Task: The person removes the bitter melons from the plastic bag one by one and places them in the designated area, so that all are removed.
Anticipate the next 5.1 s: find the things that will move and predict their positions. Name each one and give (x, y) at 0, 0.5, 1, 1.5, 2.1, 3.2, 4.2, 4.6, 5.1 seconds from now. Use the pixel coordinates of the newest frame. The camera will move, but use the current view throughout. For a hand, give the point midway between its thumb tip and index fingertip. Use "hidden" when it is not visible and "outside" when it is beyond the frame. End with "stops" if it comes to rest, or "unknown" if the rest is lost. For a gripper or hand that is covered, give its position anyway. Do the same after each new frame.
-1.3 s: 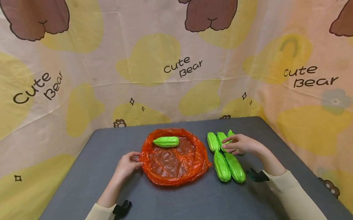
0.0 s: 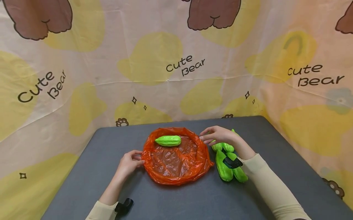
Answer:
right hand: (199, 137) (191, 135) (187, 133) (183, 131) (176, 134) (172, 137) (169, 141) stops

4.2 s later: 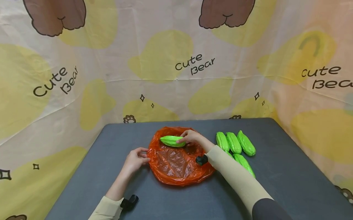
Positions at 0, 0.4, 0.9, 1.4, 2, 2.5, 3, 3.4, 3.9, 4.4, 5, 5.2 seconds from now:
green bitter melon: (173, 141) (173, 141) (174, 142) (177, 138) (180, 136) (182, 135) (185, 133) (187, 132) (192, 132) (197, 132) (204, 132) (207, 131)
right hand: (176, 140) (175, 140) (177, 141) (180, 138) (183, 137) (185, 136) (188, 136) (191, 135) (195, 135) (201, 135) (208, 135) (210, 135)

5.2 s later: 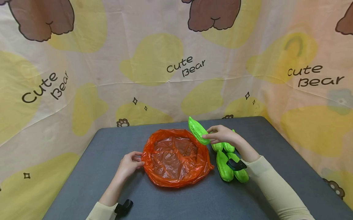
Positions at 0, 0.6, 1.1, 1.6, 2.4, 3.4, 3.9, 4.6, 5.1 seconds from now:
green bitter melon: (199, 131) (206, 131) (211, 132) (216, 133) (225, 137) (241, 143) (246, 148) (250, 156) (251, 162)
right hand: (203, 135) (210, 134) (214, 136) (219, 136) (229, 139) (246, 148) (251, 153) (256, 162) (256, 169)

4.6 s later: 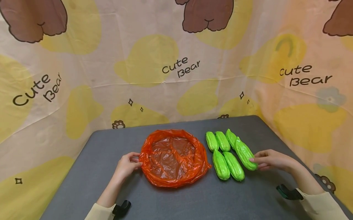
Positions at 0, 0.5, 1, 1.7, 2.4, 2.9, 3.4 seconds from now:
green bitter melon: (245, 155) (246, 160) (248, 164) stops
right hand: (251, 160) (252, 166) (252, 170) (252, 169) stops

